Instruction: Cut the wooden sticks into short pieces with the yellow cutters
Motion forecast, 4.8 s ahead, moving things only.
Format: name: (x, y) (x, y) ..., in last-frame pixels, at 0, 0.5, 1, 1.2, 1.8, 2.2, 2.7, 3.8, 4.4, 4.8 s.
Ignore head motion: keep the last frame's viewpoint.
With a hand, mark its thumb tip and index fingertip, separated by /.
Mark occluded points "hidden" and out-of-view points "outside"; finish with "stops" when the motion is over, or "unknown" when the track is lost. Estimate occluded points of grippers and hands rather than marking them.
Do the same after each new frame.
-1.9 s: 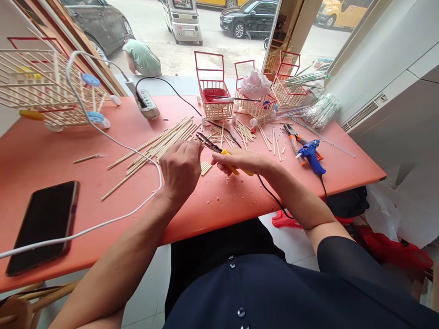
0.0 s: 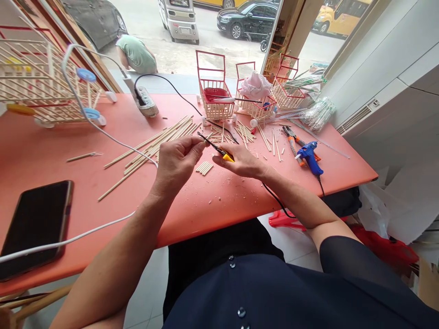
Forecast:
short wooden stick: (205, 141) (194, 133) (204, 142) (205, 141) stops
left hand: (204, 145)/(207, 151) (189, 125)/(198, 135) (200, 146)/(204, 147) (201, 145)/(204, 151) (202, 146)/(206, 153) (202, 147)/(207, 152) (210, 146)/(208, 153) (213, 142)/(209, 147) (205, 148)/(209, 152) (208, 148)/(209, 154)

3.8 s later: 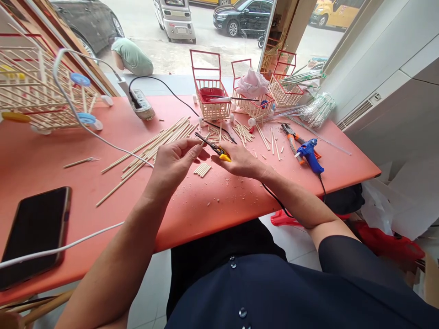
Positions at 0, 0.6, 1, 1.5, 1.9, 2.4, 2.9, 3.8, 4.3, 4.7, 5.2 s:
left hand: (209, 143)/(206, 148) (202, 150)/(207, 153) (205, 149)/(207, 155) (202, 150)/(208, 154) (209, 148)/(207, 154) (214, 147)/(208, 154) (213, 148)/(207, 156) (210, 147)/(205, 158) (207, 147)/(203, 155) (204, 147)/(202, 154) (207, 143)/(204, 150)
right hand: (204, 157)/(215, 159) (203, 161)/(217, 162) (204, 161)/(218, 160) (204, 162)/(214, 164) (205, 159)/(218, 162) (205, 162)/(217, 161) (206, 163)/(221, 160) (206, 163)/(216, 165) (205, 154)/(213, 165) (204, 151)/(212, 166) (206, 143)/(212, 166)

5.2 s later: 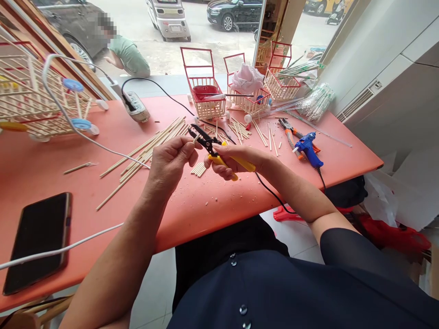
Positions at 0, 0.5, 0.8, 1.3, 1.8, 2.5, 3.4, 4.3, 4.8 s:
yellow-handled cutters: (215, 150) (221, 139) (223, 136) (223, 140) (223, 141) (215, 153) (221, 136) (221, 139) (217, 141)
short wooden stick: (195, 140) (192, 145) (192, 162) (192, 168) (192, 168) hidden hidden hidden hidden
left hand: (200, 142)/(198, 150) (197, 145)/(192, 153) (195, 162)/(192, 165) (190, 164)/(200, 159) (189, 164)/(198, 164) (207, 153)/(198, 151) (162, 151)/(168, 150) (178, 145)/(178, 146) (214, 162)/(205, 152)
right hand: (200, 142)/(207, 165) (203, 146)/(220, 149) (213, 145)/(224, 144) (214, 149)/(223, 145) (214, 149)/(223, 147) (208, 162)/(216, 159) (211, 145)/(222, 143) (209, 149)/(221, 146) (205, 154)/(210, 149)

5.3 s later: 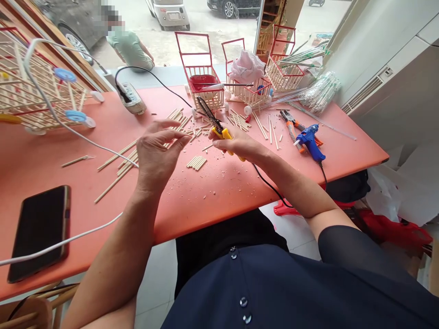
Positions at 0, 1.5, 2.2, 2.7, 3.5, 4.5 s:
yellow-handled cutters: (219, 129) (214, 133) (214, 134) (214, 134) (210, 141) (210, 141)
short wooden stick: hidden (189, 161) (190, 160) (186, 151) (187, 134) (192, 134)
left hand: (190, 137)/(190, 139) (186, 159)/(189, 158) (188, 160)/(187, 161) (183, 156)/(184, 156) (191, 129)/(177, 133) (198, 136)/(189, 132)
right hand: (213, 146)/(210, 139) (199, 144)/(210, 143) (199, 146)/(211, 144) (200, 145)/(210, 144) (197, 152)/(207, 150) (197, 148)/(209, 145)

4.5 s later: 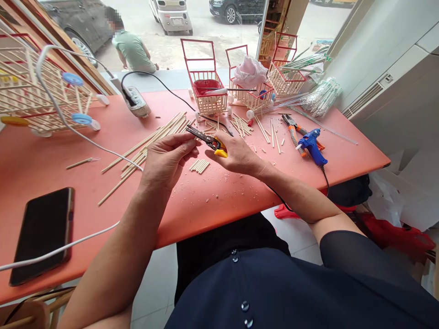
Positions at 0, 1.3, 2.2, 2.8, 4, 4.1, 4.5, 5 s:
left hand: (202, 140)/(193, 136) (204, 137)/(200, 142) (208, 142)/(202, 146) (206, 140)/(202, 147) (207, 144)/(201, 146) (207, 145)/(200, 147) (206, 144)/(200, 148) (203, 145)/(200, 151)

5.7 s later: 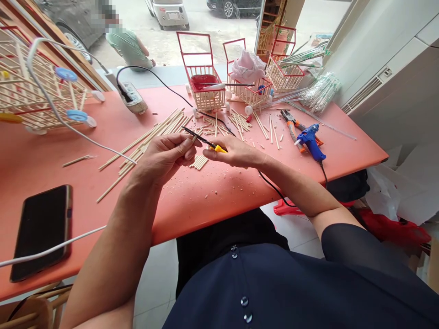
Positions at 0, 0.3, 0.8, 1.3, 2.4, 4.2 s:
yellow-handled cutters: (213, 146) (213, 143) (213, 142) (217, 130) (222, 127) (246, 98)
left hand: (201, 138)/(197, 147) (206, 136)/(198, 144) (204, 140)/(201, 144) (194, 135)/(192, 141) (214, 147)/(216, 158) unknown
right hand: (194, 154)/(215, 155) (198, 149)/(209, 149) (201, 150)/(208, 143) (199, 121)/(206, 145) (214, 100)/(198, 126) (245, 73)/(211, 102)

